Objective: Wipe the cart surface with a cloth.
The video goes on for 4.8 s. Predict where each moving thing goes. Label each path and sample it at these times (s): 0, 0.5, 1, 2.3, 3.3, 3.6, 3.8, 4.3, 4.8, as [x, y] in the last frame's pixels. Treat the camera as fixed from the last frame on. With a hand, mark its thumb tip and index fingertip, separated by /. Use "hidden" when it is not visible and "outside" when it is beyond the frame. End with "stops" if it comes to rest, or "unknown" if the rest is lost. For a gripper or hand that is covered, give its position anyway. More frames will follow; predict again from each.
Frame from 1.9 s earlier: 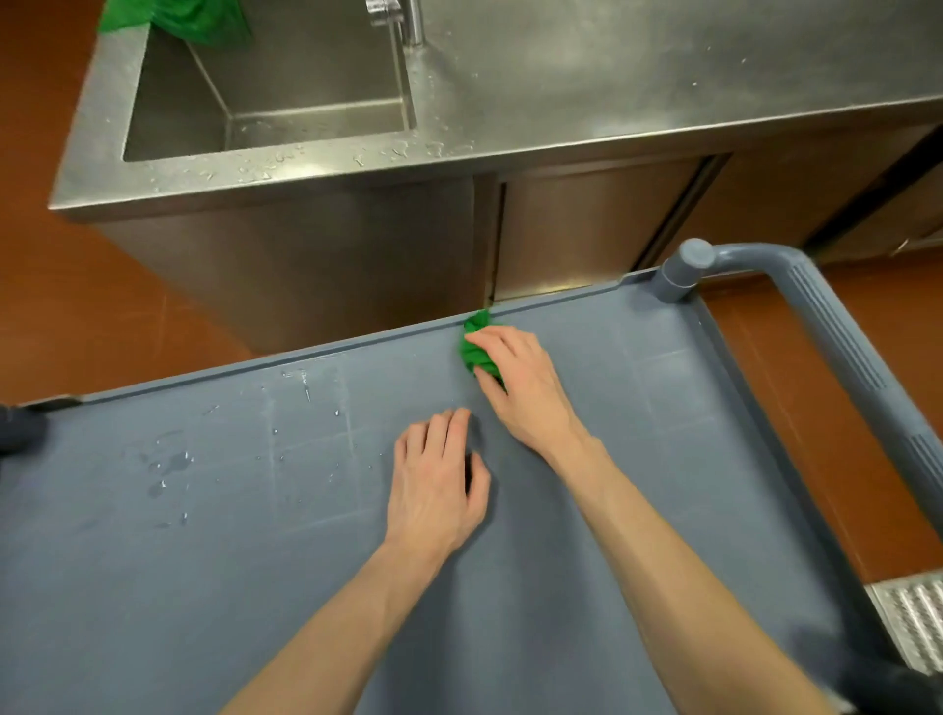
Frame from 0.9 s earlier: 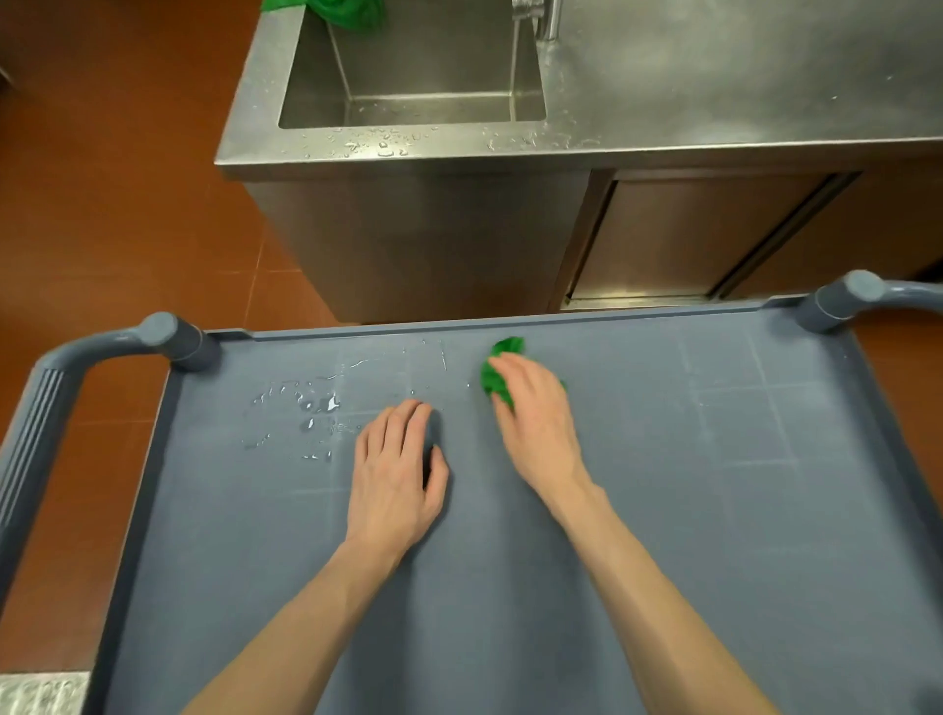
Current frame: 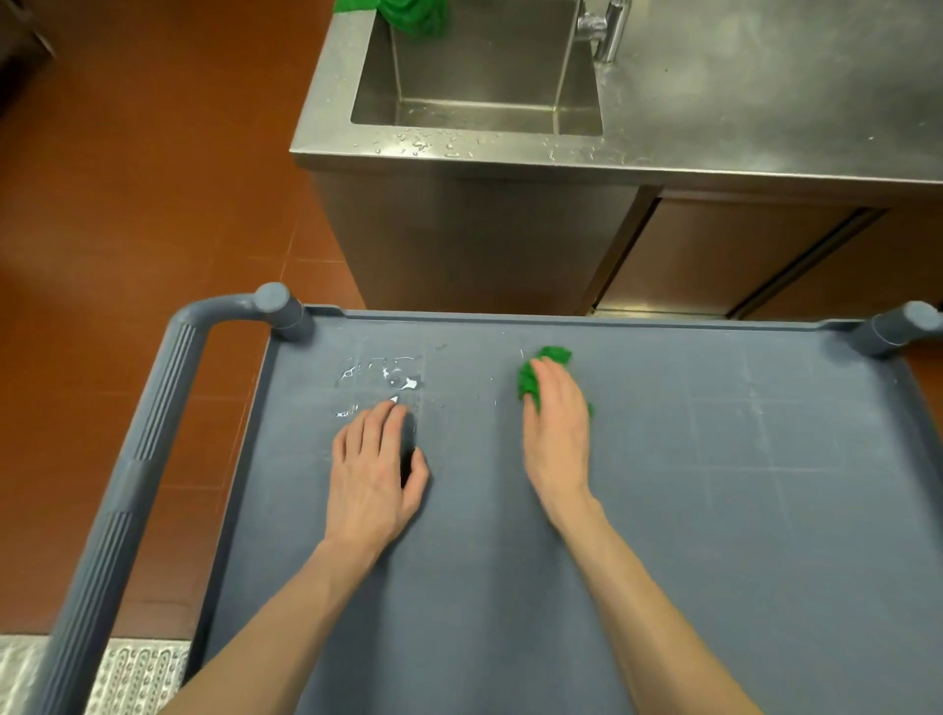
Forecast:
green cloth: [545, 377] [539, 404] [454, 414] [474, 366] [478, 384] [545, 345] [464, 341] [293, 350] [355, 435]
left hand: [410, 452]/[392, 411] [369, 472]/[354, 432] [321, 504]/[297, 460] [320, 464]/[299, 423] [305, 459]/[284, 423] [312, 460]/[287, 423] [300, 462]/[280, 425] [294, 470]/[267, 420] [281, 462]/[255, 421]
right hand: [533, 404]/[539, 368] [547, 432]/[553, 390] [446, 444]/[449, 405] [473, 380]/[480, 346] [485, 403]/[485, 368] [545, 358]/[558, 328] [465, 357]/[472, 325] [298, 371]/[286, 339] [368, 451]/[355, 419]

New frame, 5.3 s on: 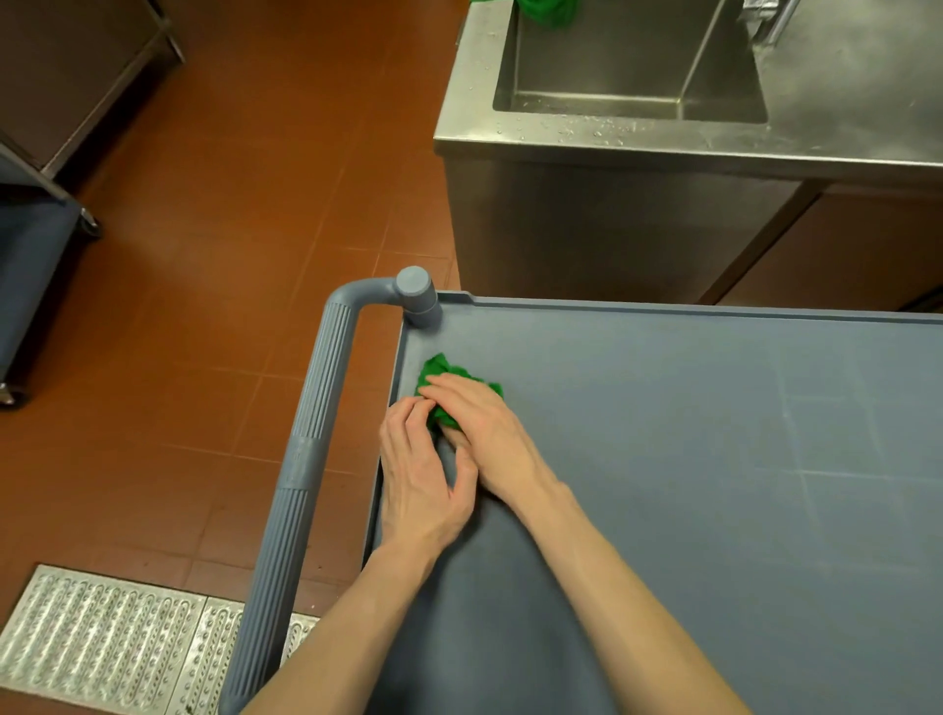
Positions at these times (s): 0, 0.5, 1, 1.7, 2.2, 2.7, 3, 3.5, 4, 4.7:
green cloth: [446, 388] [698, 368] [582, 446] [703, 443] outside hidden hidden hidden hidden hidden
left hand: [459, 445]/[428, 404] [471, 441]/[442, 402] [476, 432]/[450, 398] [713, 465]/[700, 430] [931, 496]/outside unknown
right hand: [447, 418]/[432, 385] [693, 386]/[713, 354] [586, 468]/[568, 431] [759, 406]/[724, 403] outside unknown

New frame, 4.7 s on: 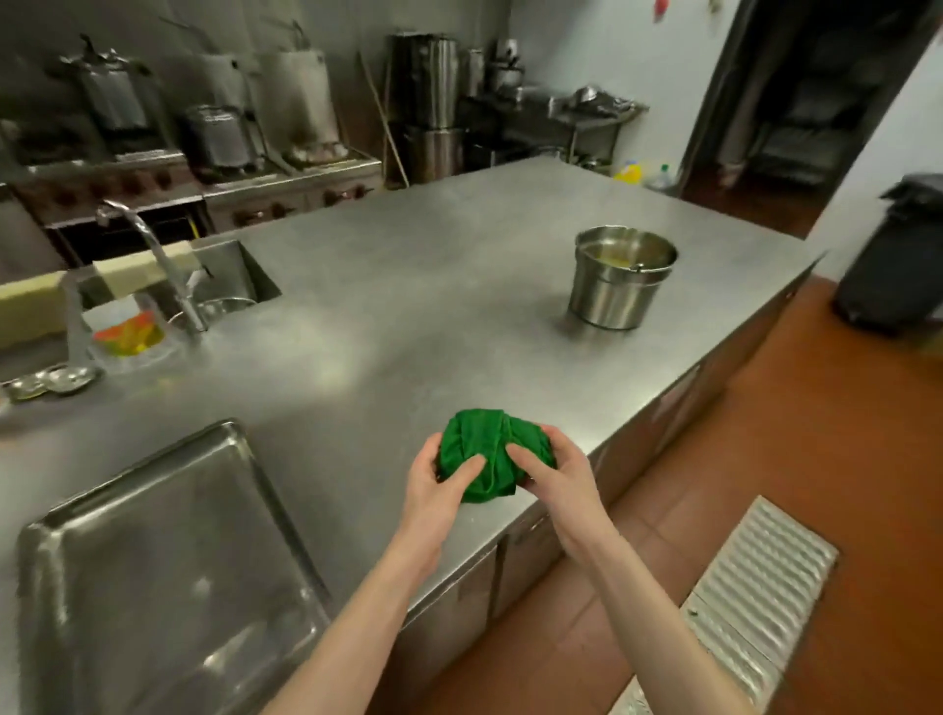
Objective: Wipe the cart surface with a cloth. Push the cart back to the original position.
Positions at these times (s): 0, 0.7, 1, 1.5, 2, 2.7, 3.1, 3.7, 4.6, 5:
green cloth: [492, 453] [728, 382] [765, 341] [769, 305] [788, 287] [724, 266] [698, 286] [689, 297] [689, 297] hidden
left hand: [480, 460]/[471, 435] [716, 382]/[712, 365] [755, 337]/[752, 323] [761, 304]/[760, 296] [780, 285]/[773, 281] [722, 265]/[713, 261] [697, 287]/[686, 285] [696, 285]/[679, 290] [769, 335]/[737, 344] [852, 414]/[810, 427]
right hand: [511, 453]/[513, 435] [749, 383]/[751, 373] [783, 342]/[786, 334] [798, 291]/[788, 292] [803, 281]/[804, 279] [735, 260]/[732, 255] [708, 278]/[702, 276] [709, 266]/[698, 271] [713, 284]/[697, 301] [737, 300]/[715, 330]

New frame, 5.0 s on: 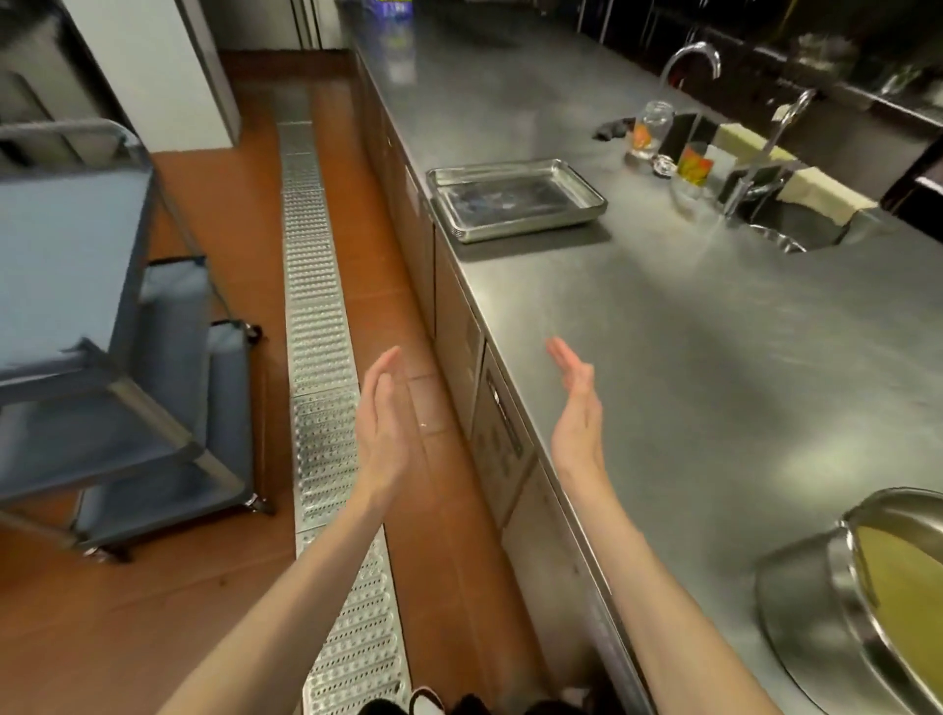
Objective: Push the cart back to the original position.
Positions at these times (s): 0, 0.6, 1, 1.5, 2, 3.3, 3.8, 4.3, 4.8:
blue-grey utility cart: [74, 302] [74, 302] [74, 302] [74, 302] [74, 302] [74, 302] [74, 302] [74, 302] [41, 288]
left hand: [384, 374]/[400, 350] [296, 227]/[304, 212] [266, 149]/[273, 141] [160, 139]/[163, 132] outside outside outside outside outside
right hand: [586, 366]/[549, 343] [449, 189]/[423, 178] [408, 107]/[385, 105] [281, 94]/[257, 90] [86, 101]/[53, 99] outside outside outside outside

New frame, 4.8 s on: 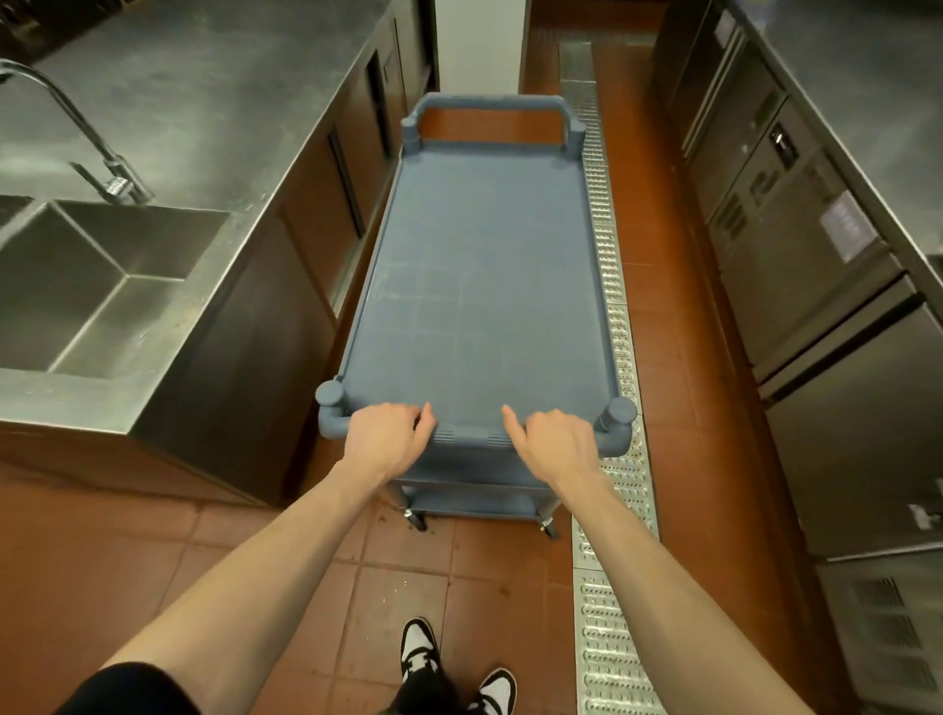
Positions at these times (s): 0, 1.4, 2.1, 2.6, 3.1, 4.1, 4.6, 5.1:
blue-grey utility cart: [483, 280] [466, 172] [465, 124] [460, 93] [460, 67] [457, 25] [455, 11] outside
left hand: [427, 405]/[408, 437] [417, 224]/[401, 250] [428, 144]/[416, 169] [419, 105]/[409, 122] [420, 67]/[411, 84] [428, 13]/[420, 29] outside/[410, 13] outside
right hand: [507, 410]/[538, 451] [482, 220]/[503, 245] [482, 143]/[499, 167] [467, 97]/[482, 117] [462, 63]/[477, 84] [464, 9]/[474, 24] outside/[463, 6] outside

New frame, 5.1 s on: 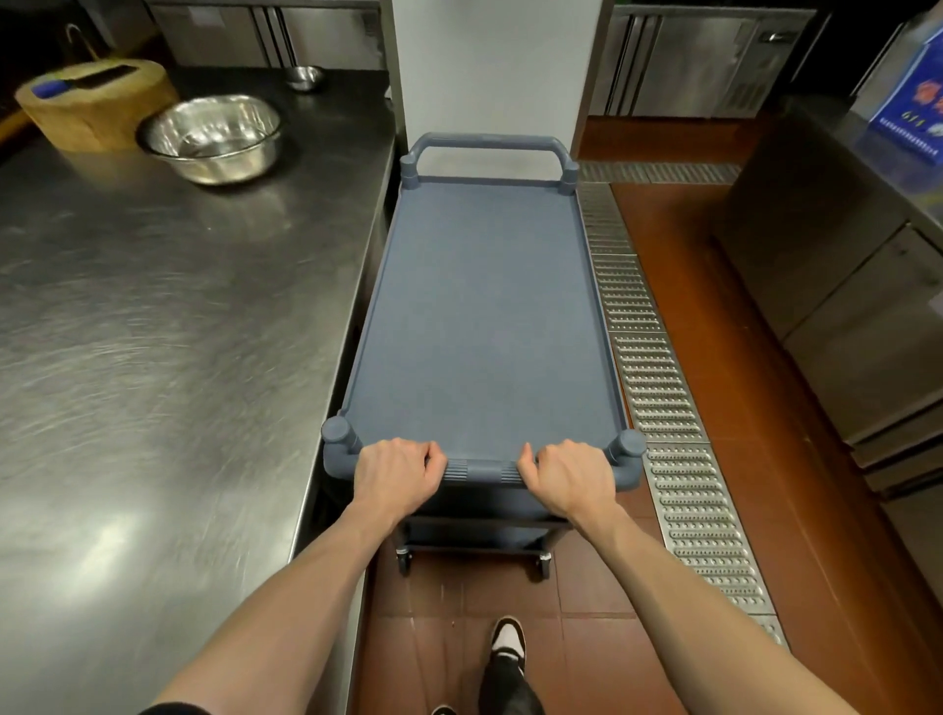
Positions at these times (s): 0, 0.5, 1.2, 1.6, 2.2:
blue-grey utility cart: [485, 310] [487, 254] [472, 221] [463, 206] [459, 192]
left hand: [427, 450]/[407, 483] [435, 383]/[420, 408] [419, 346]/[406, 366] [414, 322]/[399, 343] [420, 292]/[405, 315]
right hand: [527, 444]/[555, 478] [524, 371]/[550, 400] [503, 326]/[526, 353] [492, 308]/[516, 333] [491, 293]/[515, 320]

